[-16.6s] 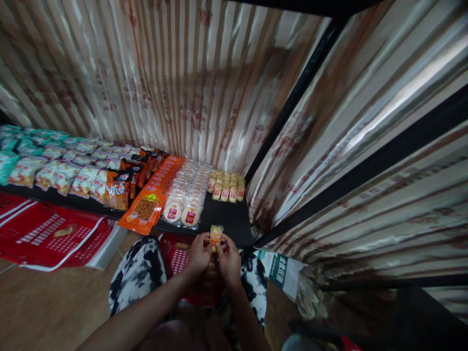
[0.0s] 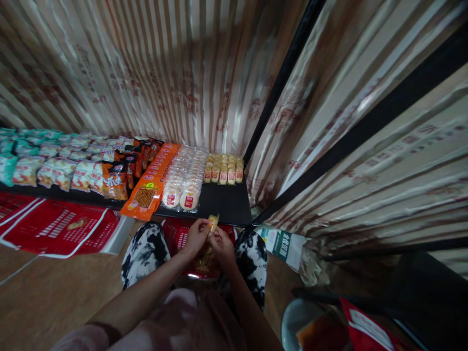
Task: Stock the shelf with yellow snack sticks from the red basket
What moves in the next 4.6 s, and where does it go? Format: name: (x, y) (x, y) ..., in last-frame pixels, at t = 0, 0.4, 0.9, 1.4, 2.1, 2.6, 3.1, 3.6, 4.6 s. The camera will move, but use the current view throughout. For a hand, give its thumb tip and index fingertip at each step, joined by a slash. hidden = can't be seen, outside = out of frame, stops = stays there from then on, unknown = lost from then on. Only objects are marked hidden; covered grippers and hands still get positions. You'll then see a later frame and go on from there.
yellow snack stick packet: (212, 225) (213, 222) (208, 219) (211, 212) (214, 198) (215, 192) (214, 185) (212, 184) (209, 177)
left hand: (208, 228)/(210, 225) (213, 226)/(212, 224) (211, 224)/(209, 219) (207, 215)/(209, 214) (210, 205)/(213, 202) (213, 201)/(216, 195) (217, 196)/(219, 190) (218, 197)/(219, 191) (215, 192)/(215, 186)
right hand: (210, 234)/(210, 225) (216, 232)/(213, 225) (212, 229)/(212, 219) (209, 221)/(211, 213) (215, 204)/(217, 199) (217, 199)/(217, 195) (216, 196)/(214, 189) (213, 193)/(213, 189) (213, 188)/(210, 184)

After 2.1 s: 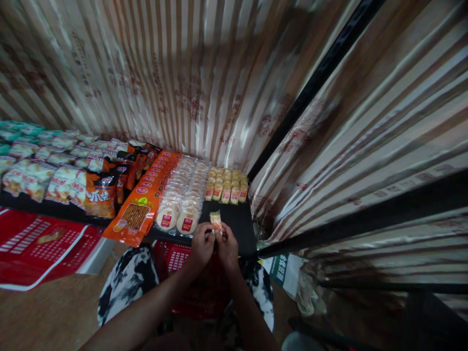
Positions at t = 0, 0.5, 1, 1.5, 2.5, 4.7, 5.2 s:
yellow snack stick packet: (216, 224) (216, 216) (215, 206) (214, 205) (210, 196) stops
left hand: (211, 233)/(215, 230) (214, 226)/(218, 219) (219, 220)/(221, 212) (221, 222)/(222, 214) (216, 215)/(216, 206) (219, 222)/(219, 212) (216, 270)/(220, 257)
right hand: (217, 230)/(218, 223) (219, 222)/(218, 217) (217, 217)/(215, 209) (214, 214)/(214, 208) (214, 208)/(210, 203) unknown

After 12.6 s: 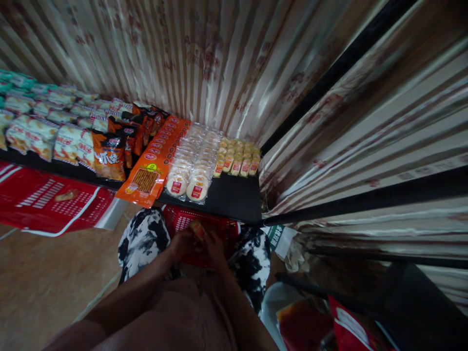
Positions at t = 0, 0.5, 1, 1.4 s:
left hand: (193, 236)/(194, 235) (198, 234)/(198, 231) (200, 240)/(197, 237) (201, 239)/(197, 235)
right hand: (205, 232)/(202, 231) (203, 238)/(202, 236) (201, 244)/(201, 237) (205, 241)/(204, 234)

